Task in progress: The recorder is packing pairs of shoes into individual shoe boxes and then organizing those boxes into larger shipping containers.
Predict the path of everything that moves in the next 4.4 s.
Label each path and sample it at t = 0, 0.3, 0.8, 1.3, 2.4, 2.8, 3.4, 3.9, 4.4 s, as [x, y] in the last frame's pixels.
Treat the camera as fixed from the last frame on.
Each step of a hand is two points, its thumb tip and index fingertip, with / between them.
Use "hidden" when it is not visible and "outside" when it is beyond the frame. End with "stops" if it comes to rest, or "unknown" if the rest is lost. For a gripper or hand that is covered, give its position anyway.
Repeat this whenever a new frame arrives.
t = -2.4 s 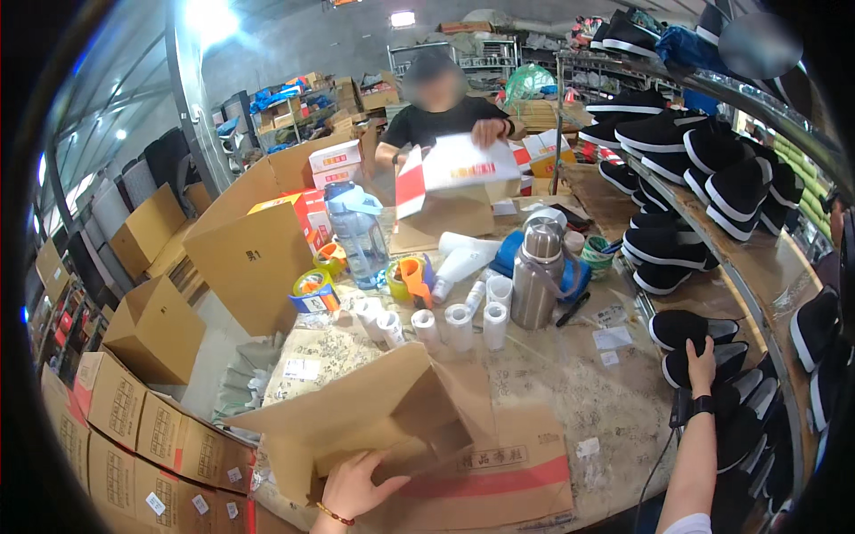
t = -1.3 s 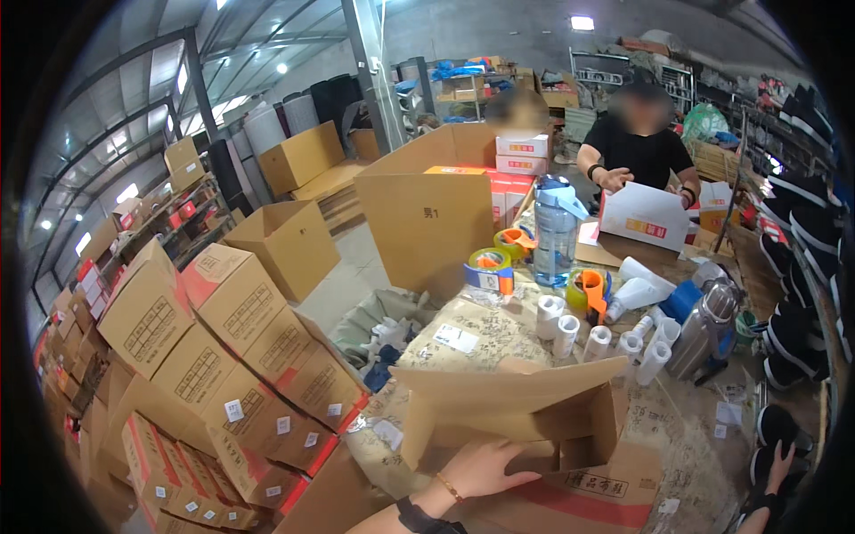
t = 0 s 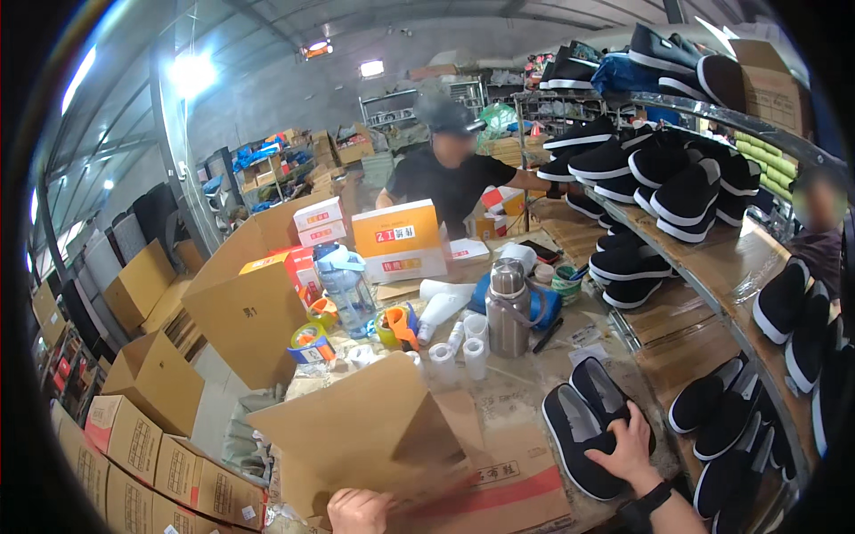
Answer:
brown shoe box with red stripe: [374, 461] [403, 460] [384, 473] [384, 473] [406, 471] [406, 470] [408, 476] [385, 521] hidden
black slip-on shoe: [611, 403] [615, 407] [552, 446] [507, 457] hidden hidden hidden hidden hidden
black slip-on shoe: [581, 441] [587, 439] [452, 429] [418, 483] hidden hidden hidden hidden hidden
left hand: [387, 506]/[393, 498] [427, 501]/[431, 492] [422, 495]/[401, 472] [360, 497]/[370, 488] [390, 507]/[384, 463] [388, 510]/[392, 462] [408, 523]/[388, 476] outside/[354, 533] unknown
right hand: [589, 454]/[612, 431] [608, 434]/[617, 433] [542, 461]/[518, 462] [504, 464]/[479, 451] [487, 478]/[440, 434] [480, 483]/[439, 431] [454, 506]/[446, 455] [490, 515]/[481, 456] outside

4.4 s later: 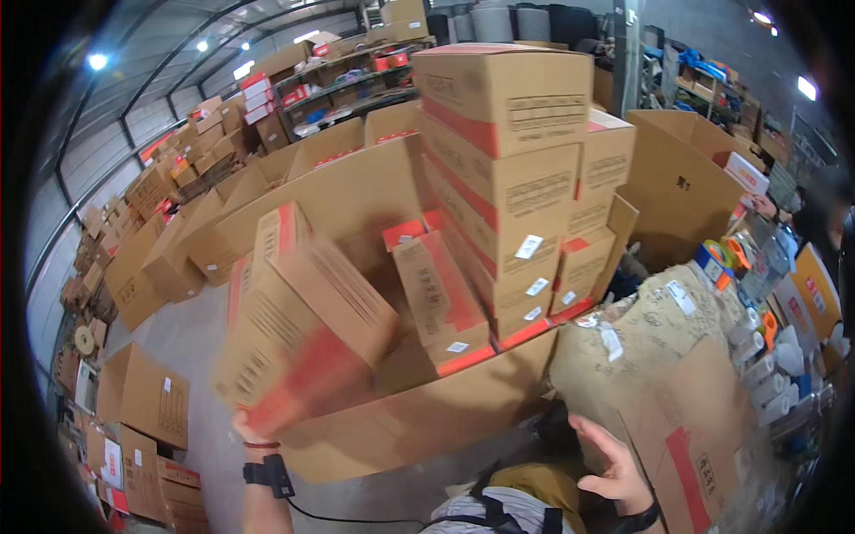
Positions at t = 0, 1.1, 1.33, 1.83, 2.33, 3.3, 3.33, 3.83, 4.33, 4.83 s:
brown shoe box with red stripe: [305, 340] [325, 281] [315, 271] stops
brown shoe box with red stripe: [695, 447] [695, 447] [695, 447] [694, 458] [717, 464] [718, 453] [718, 453] [727, 463] [717, 456] [747, 431]
left hand: [241, 403]/[252, 376] [320, 330]/[309, 309] [565, 411]/[582, 392] [626, 400]/[639, 376] [690, 376]/[713, 332] [699, 394]/[727, 373] [698, 394]/[727, 372] [709, 397]/[732, 371] [686, 440]/[706, 424] [708, 501]/[734, 479]
right hand: [580, 485]/[586, 424] [598, 459]/[601, 441] [630, 479]/[645, 459] [661, 533]/outside [754, 507]/[780, 488] [730, 488]/[767, 460] [727, 486]/[764, 459] [743, 500]/[762, 485] unknown

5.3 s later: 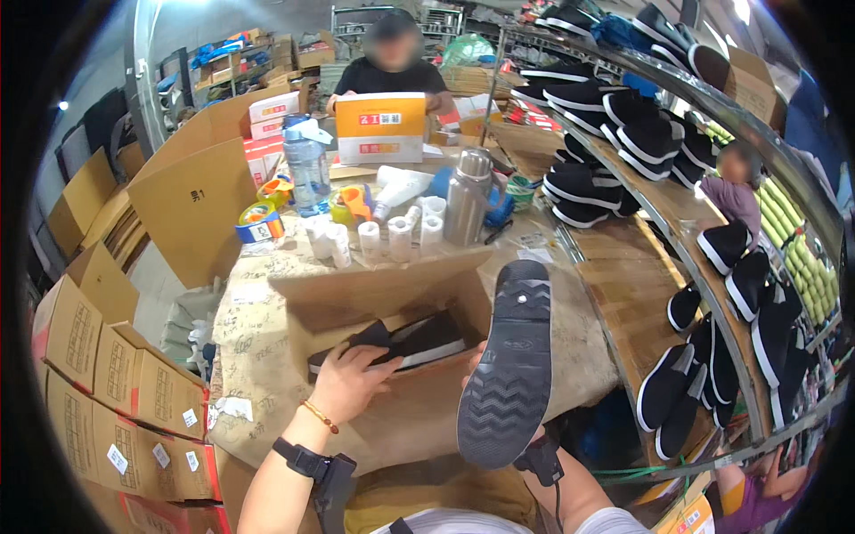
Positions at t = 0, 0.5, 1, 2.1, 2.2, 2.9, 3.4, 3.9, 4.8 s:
brown shoe box with red stripe: [387, 334] [387, 334] [402, 354] [405, 354] [407, 352] [90, 369] hidden hidden hidden
black slip-on shoe: [508, 363] [383, 338] [403, 345] hidden hidden hidden hidden hidden hidden
left hand: [383, 376]/[395, 362] [384, 399]/[392, 367] [347, 355]/[293, 309] [383, 408]/[379, 341] [387, 409]/[384, 345] [281, 499]/[214, 449] unknown
right hand: [519, 356]/[484, 343] [408, 349]/[405, 343] [479, 306]/[485, 287] [462, 370]/[442, 323] [465, 367]/[452, 319] [385, 370]/[326, 342] [364, 397]/[358, 393] [388, 386]/[385, 383] [340, 257]/[341, 240]

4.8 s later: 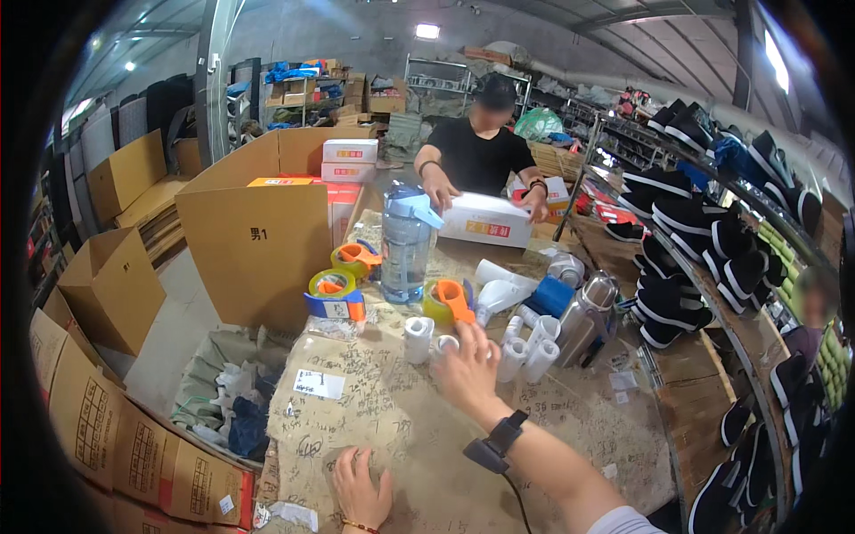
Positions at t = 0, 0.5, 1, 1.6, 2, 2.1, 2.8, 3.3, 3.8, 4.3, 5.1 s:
white label roll: [445, 351] [410, 463] [382, 526] outside [320, 528] [322, 522] [312, 519] [305, 516] outside outside outside
white printed sticker: hidden hidden hidden hidden hidden hidden hidden hidden [188, 462] [93, 456] [93, 456]
white printed sticker: hidden hidden hidden hidden hidden hidden hidden hidden [175, 492] [138, 478] [135, 475]
white printed sticker: hidden hidden hidden hidden hidden hidden hidden hidden [213, 434] [151, 421] [185, 501]
left hand: [384, 477]/[366, 454] [389, 490]/[375, 462] outside/[315, 512] outside [314, 520]/[312, 510] [322, 518]/[320, 509] [342, 526]/[344, 522] [345, 529]/[344, 521] outside outside outside
right hand: [440, 369]/[445, 351] [434, 469]/[424, 460] [413, 514]/[395, 515] outside/[361, 530] [360, 533]/[356, 525] [359, 526]/[349, 512] outside/[348, 519] outside/[334, 522] [203, 488]/[224, 433] [153, 467]/[165, 430] outside

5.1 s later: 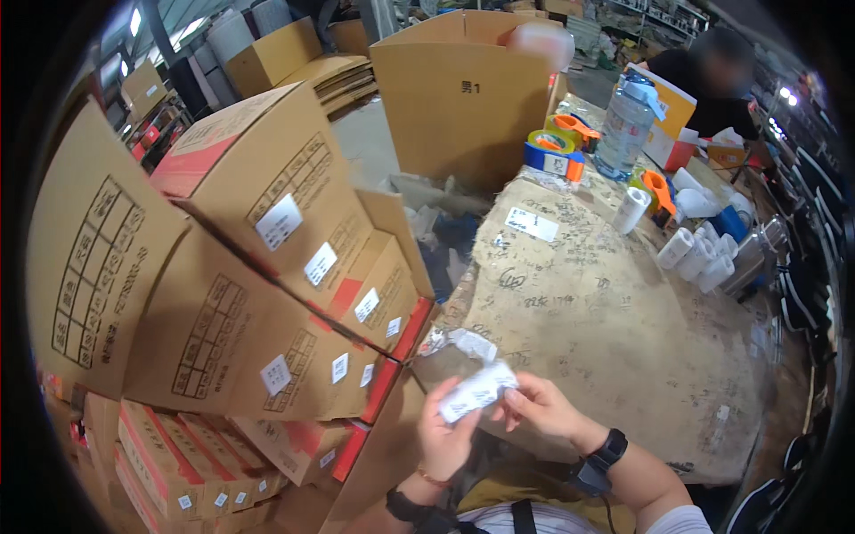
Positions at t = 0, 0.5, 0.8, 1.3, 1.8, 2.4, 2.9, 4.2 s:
white label roll: [477, 392] [652, 239] [645, 229] stops
white label roll: [675, 248] [675, 248] [676, 238] [635, 295] [594, 366] [491, 458] [382, 490] [204, 502]
white printed sticker: hidden hidden hidden hidden hidden hidden outside [99, 307]
left hand: [481, 414]/[455, 379] [541, 367]/[537, 339] [543, 371]/[546, 350] [587, 362]/[577, 324] [563, 401]/[539, 353] [484, 441]/[475, 416] [412, 455]/[400, 427] [254, 478]/[236, 464]
right hand: [508, 390]/[498, 386] [650, 250]/[655, 242] [662, 252]/[674, 238] [656, 298]/[654, 296] [611, 357]/[606, 358] [511, 434]/[508, 414] [445, 484]/[418, 483] [263, 479]/[245, 471]

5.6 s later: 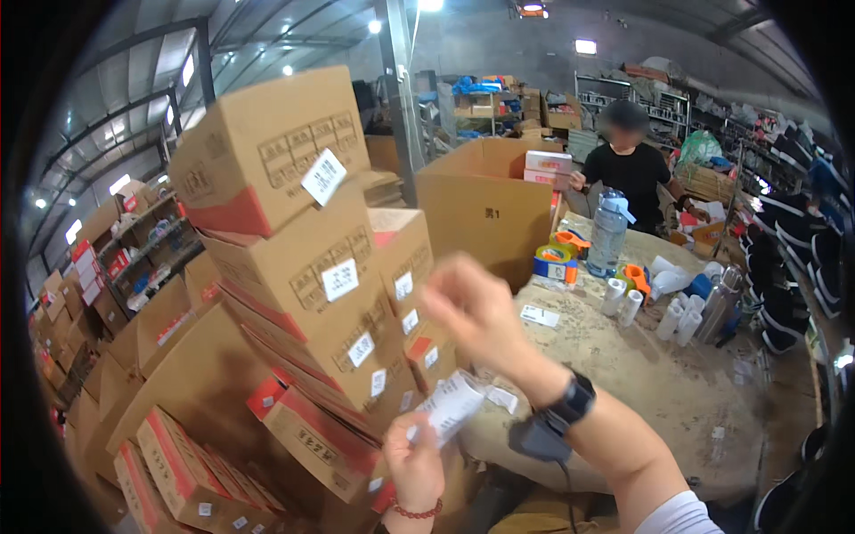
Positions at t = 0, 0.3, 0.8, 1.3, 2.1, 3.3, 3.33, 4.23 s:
white label roll: [444, 407] [505, 386] [570, 377] [640, 349] [650, 305] stops
white label roll: [669, 320] [669, 320] [669, 320] [669, 320] [669, 320] [601, 364] [593, 360] [627, 398]
strip of label backing paper: hidden [533, 433] [634, 423] [642, 386] [617, 354] hidden hidden hidden
left hand: [429, 427]/[422, 415] [490, 409]/[487, 395] [547, 380]/[548, 371] [629, 355]/[617, 343] [608, 368]/[610, 369] [604, 364]/[591, 354] [596, 357]/[584, 351] [619, 405]/[612, 401]
right hand: [420, 302]/[430, 286] [548, 413]/[531, 413] [638, 392]/[641, 380] [649, 362]/[655, 349] [635, 339]/[642, 324] [652, 371]/[642, 372] [660, 366]/[651, 366] [641, 394]/[637, 390]

